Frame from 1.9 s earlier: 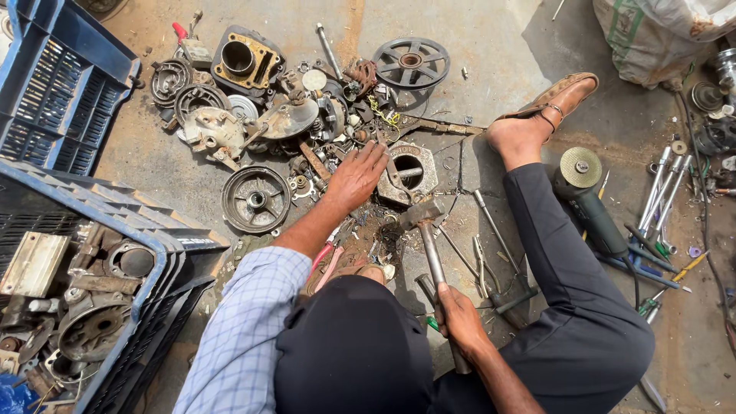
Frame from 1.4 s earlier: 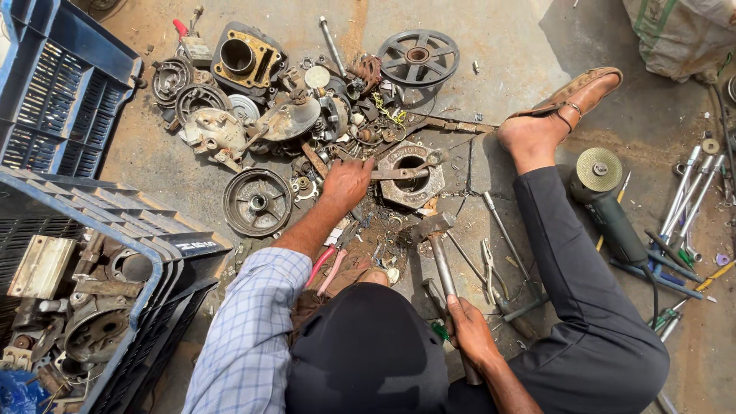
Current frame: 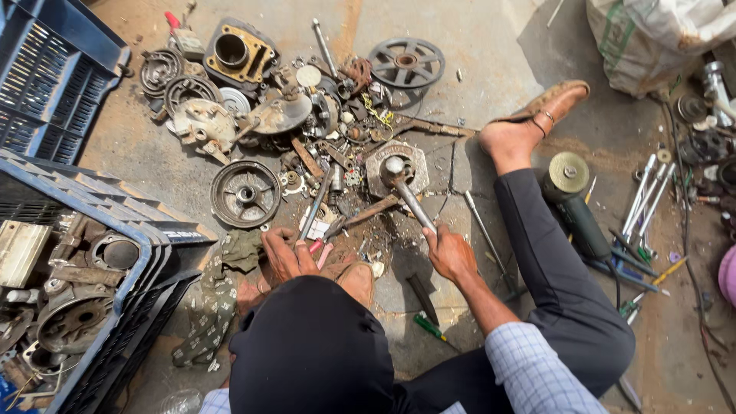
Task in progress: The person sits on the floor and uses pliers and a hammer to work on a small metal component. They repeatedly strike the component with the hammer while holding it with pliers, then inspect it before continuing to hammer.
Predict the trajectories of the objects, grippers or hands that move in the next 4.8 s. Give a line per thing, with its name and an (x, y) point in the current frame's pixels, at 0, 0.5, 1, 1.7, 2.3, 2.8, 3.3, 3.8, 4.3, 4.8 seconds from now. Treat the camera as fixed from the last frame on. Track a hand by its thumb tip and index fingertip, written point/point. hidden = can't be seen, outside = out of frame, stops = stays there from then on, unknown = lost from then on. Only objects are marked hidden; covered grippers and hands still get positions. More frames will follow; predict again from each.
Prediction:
metal-handled hammer: (409, 200) (466, 229) (478, 236) (470, 239) (465, 238) (453, 235) (416, 193) (407, 177) (420, 252) (411, 258)
rusty scissor blade with loop handle: (368, 213) (369, 232) (374, 225) (384, 190) (380, 179) (377, 183) (382, 179) (424, 212) (468, 245) (468, 245)
left hand: (319, 250)/(298, 240) (350, 225)/(356, 212) (350, 228)/(356, 222) (375, 206)/(370, 190) (372, 196)/(371, 178) (366, 200)/(359, 185) (377, 193)/(370, 182) (342, 201)/(331, 183) (346, 235)/(346, 227) (409, 319)/(424, 295)
right hand: (427, 230)/(440, 241) (463, 272)/(456, 292) (460, 276)/(452, 294) (455, 276)/(449, 294) (456, 276)/(449, 294) (449, 279)/(450, 298) (430, 246)/(434, 264) (424, 213)/(440, 227) (416, 297)/(414, 315) (404, 318)/(418, 305)

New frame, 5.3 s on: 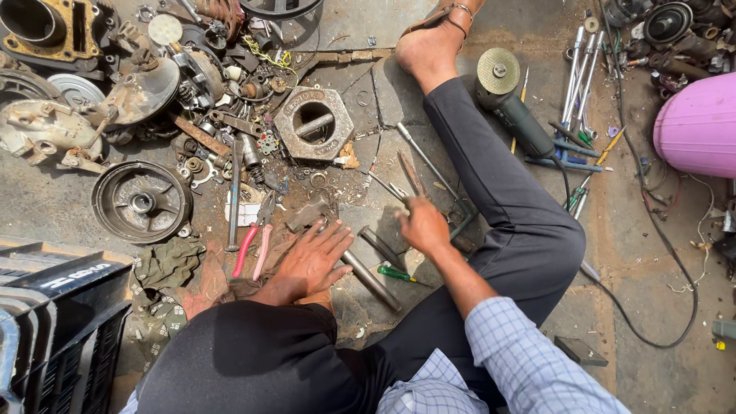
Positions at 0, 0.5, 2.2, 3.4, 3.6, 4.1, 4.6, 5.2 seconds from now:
metal-handled hammer: (345, 255) (345, 255) (345, 255) (315, 124) (313, 139) (312, 134) (308, 127) (318, 106)
rusty scissor blade with loop handle: (413, 178) (399, 163) (305, 112) (303, 117) (307, 93) (296, 89) (298, 90) (298, 96)
left hand: (351, 270)/(352, 236) (331, 227)/(329, 209) (276, 154)/(266, 132) (281, 149)/(271, 125) (285, 148)/(270, 122) (288, 151)/(268, 127) (286, 153)/(269, 128) (293, 156)/(277, 134)
right hand: (394, 214)/(405, 200) (407, 180)/(414, 179) (342, 238)/(348, 222) (355, 157)/(362, 171) (350, 155)/(363, 168) (348, 149)/(361, 161) (352, 143)/(368, 157) (367, 132)/(378, 151)

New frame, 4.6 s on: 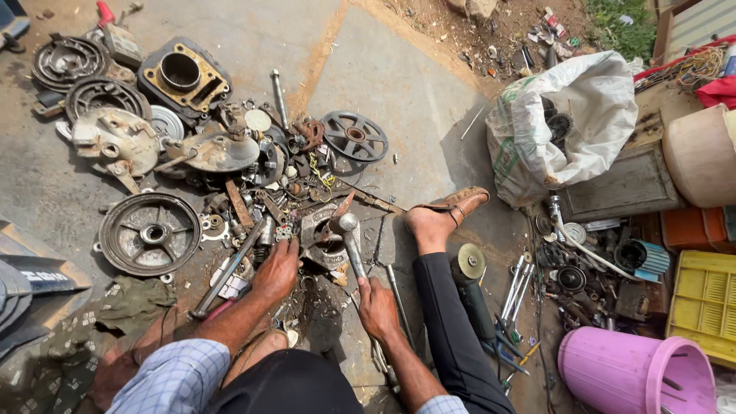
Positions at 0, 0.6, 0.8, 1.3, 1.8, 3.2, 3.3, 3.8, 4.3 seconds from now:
metal-handled hammer: (353, 251) (376, 241) (353, 252) (338, 256) (350, 258) (355, 309) (353, 309) (356, 288) (365, 314)
rusty scissor blade with loop handle: (337, 215) (333, 218) (334, 217) (333, 214) (331, 216) (324, 230) (325, 231) (324, 232) (316, 234)
left hand: (301, 256)/(298, 230) (303, 259)/(298, 237) (299, 258)/(296, 234) (304, 257)/(290, 229) (306, 256)/(287, 227) (307, 253)/(304, 242) (305, 253)/(301, 248) (316, 253)/(317, 263) (299, 250)/(300, 265)
right hand: (360, 273)/(363, 288) (378, 270)/(374, 287) (360, 278)/(362, 293) (354, 277)/(359, 292) (358, 279)/(359, 296) (364, 330)/(354, 352) (363, 332)/(353, 354) (368, 318)/(358, 338) (354, 330)/(348, 346)

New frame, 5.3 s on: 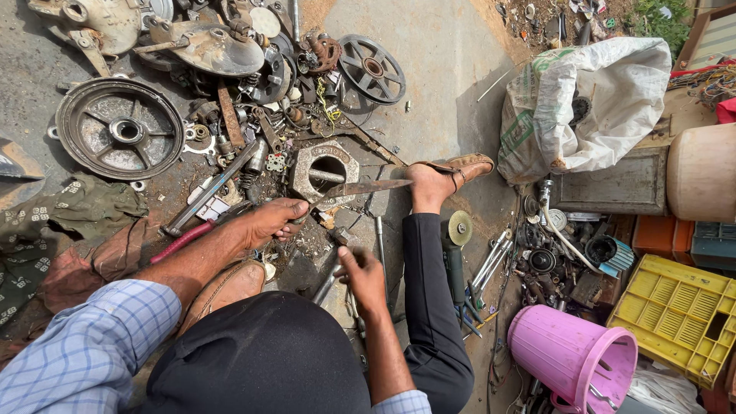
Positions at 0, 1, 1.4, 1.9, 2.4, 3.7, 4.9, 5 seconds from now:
metal-handled hammer: (332, 274) (332, 274) (332, 274) (334, 269) (343, 268) (342, 205) (356, 241) (354, 247)
rusty scissor blade with loop handle: (351, 190) (372, 213) (357, 202) (330, 183) (338, 179) (327, 178) stops
left hand: (314, 198)/(305, 218) (325, 236)/(340, 218) (318, 231)/(320, 217) (303, 210)/(295, 196) (305, 207)/(291, 210) (284, 204)/(286, 207) (295, 197)/(288, 187) (291, 194)/(286, 187)
right hand: (342, 253)/(347, 255) (423, 208)/(400, 207) (400, 190)/(381, 194) (320, 276)/(337, 284) (327, 272)/(325, 274) (345, 226)/(347, 233) (357, 262)/(344, 276) (356, 267)/(342, 280)

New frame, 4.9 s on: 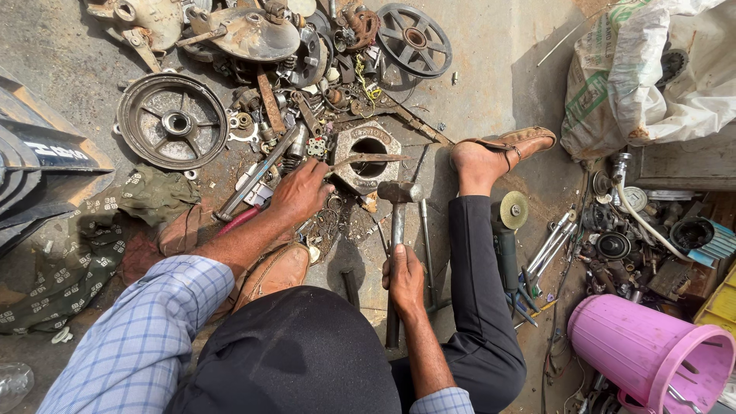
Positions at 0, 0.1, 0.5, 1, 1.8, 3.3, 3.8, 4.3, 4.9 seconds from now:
metal-handled hammer: (398, 225) (396, 231) (391, 234) (413, 181) (389, 240) (415, 187) (394, 187) (383, 271) (366, 278)
rusty scissor blade with loop handle: (363, 159) (362, 161) (369, 160) (373, 156) (373, 156) (373, 156) (373, 156) (380, 158) (395, 166)
left hand: (336, 180)/(329, 170) (333, 177)/(327, 170) (329, 173)/(318, 155) (295, 242)/(291, 228) (341, 203)/(328, 175) (332, 195)/(308, 177) (331, 201)/(314, 171) (340, 189)/(326, 185) (343, 188)/(331, 189)
right hand: (400, 246)/(388, 259) (399, 251)/(386, 263) (393, 253)/(381, 262) (400, 199)/(399, 209) (387, 257)/(373, 270) (408, 213)/(405, 225) (392, 212)/(387, 229) (384, 282)/(369, 295) (353, 284)/(350, 292)

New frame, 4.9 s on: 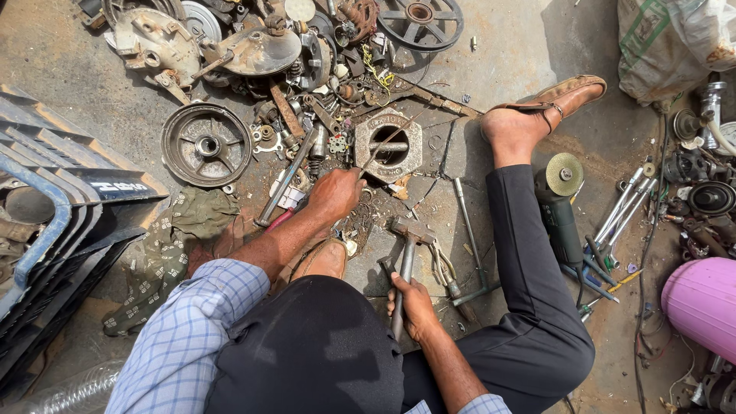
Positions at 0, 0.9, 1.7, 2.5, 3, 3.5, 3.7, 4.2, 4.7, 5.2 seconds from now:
metal-handled hammer: (406, 265) (394, 272) (394, 272) (397, 264) (397, 261) (397, 260) (398, 264) (395, 267) (393, 270) (392, 274)
rusty scissor blade with loop handle: (381, 146) (443, 199) (431, 196) (385, 140) (391, 150) (385, 149) (387, 150) (385, 151) (397, 157) (398, 155)
left hand: (367, 178)/(357, 181) (379, 225)/(391, 233) (368, 219)/(387, 225) (364, 182)/(360, 174) (365, 188)/(362, 176) (364, 189)/(363, 179) (364, 190)/(363, 176) (358, 195)/(358, 178) stops
right hand: (394, 272)/(393, 280) (416, 250)/(413, 245) (448, 181)/(446, 170) (406, 209)/(411, 201) (394, 265)/(411, 270) (383, 269)/(403, 277) (384, 253)/(403, 256) (396, 252)/(410, 253) (437, 274)/(442, 270) (389, 263)/(396, 259)

